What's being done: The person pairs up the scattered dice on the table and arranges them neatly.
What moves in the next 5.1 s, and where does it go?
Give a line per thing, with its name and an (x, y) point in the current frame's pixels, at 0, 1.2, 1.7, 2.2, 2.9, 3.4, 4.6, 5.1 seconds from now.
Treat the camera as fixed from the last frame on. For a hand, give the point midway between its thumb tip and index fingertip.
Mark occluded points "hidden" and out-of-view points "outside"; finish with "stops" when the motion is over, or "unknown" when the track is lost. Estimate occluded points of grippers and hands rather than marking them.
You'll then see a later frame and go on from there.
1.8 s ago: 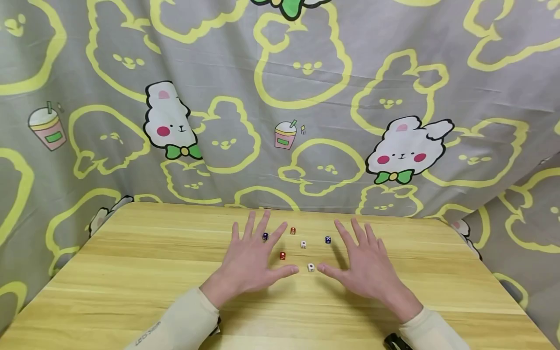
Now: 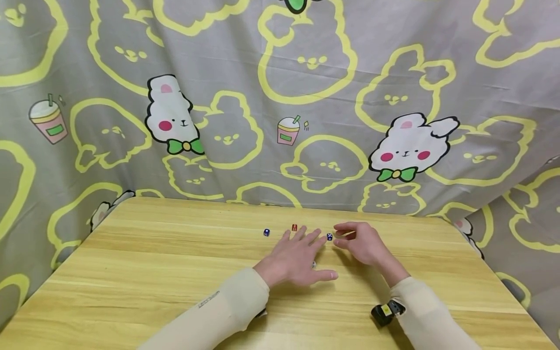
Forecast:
blue die: (330, 236) (328, 236) (329, 238) (326, 241) (317, 248) (306, 263) (289, 299) (288, 301)
left hand: (333, 255) (336, 256) (333, 253) (330, 250) (318, 257) (304, 274) (284, 307) (285, 308)
right hand: (335, 237) (331, 241) (331, 242) (329, 244) (320, 252) (308, 268) (290, 308) (289, 310)

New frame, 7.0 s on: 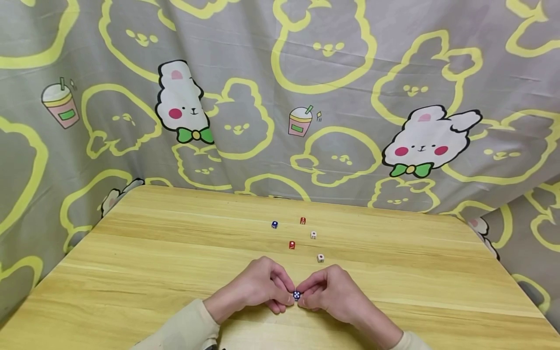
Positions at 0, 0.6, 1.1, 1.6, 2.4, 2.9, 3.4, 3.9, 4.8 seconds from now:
right hand: (298, 303) (298, 303) (300, 295) (304, 255) (288, 225) (285, 223) (280, 223) (276, 226) (275, 229)

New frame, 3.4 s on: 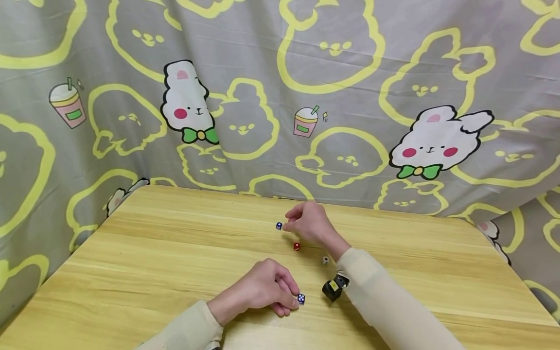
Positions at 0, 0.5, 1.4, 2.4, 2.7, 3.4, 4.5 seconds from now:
blue die: (279, 226) (279, 226) (279, 225) (283, 224) (289, 226) (303, 239) (316, 279)
right hand: (284, 224) (280, 227) (279, 230) (282, 228) (289, 231) (304, 245) (316, 286)

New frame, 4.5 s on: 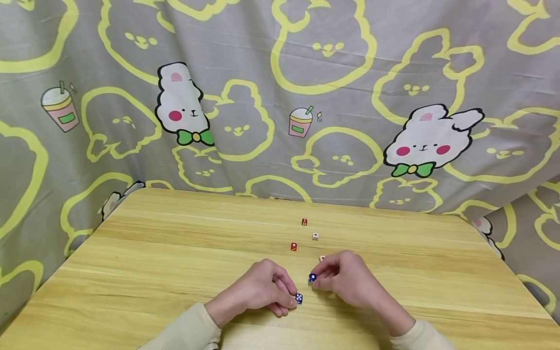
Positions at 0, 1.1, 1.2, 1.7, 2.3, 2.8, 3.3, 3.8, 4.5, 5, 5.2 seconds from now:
blue die: (312, 278) (308, 293) (307, 293) (305, 293) (304, 293) stops
right hand: (313, 285) (309, 303) (308, 303) stops

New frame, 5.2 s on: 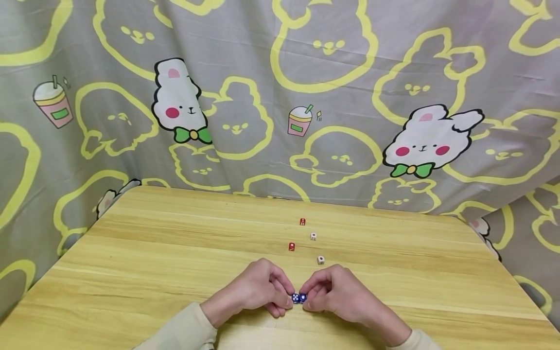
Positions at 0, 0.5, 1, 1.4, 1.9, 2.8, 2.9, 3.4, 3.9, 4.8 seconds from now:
left hand: (293, 305) (293, 305) (293, 304) (293, 293) (290, 270) (292, 250) stops

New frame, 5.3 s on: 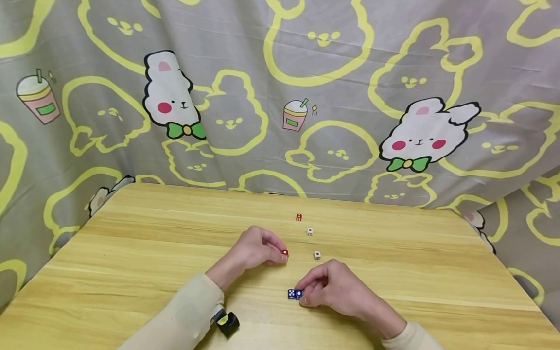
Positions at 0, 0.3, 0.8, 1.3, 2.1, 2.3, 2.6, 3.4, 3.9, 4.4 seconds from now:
red die: (285, 253) (285, 259) (284, 266) (285, 269) (289, 272) stops
left hand: (287, 258) (286, 266) (286, 273) (287, 277) stops
right hand: (298, 301) (298, 300) (297, 300) (298, 300) (298, 300) (298, 300) (298, 301) (298, 300) (299, 294) (311, 269)

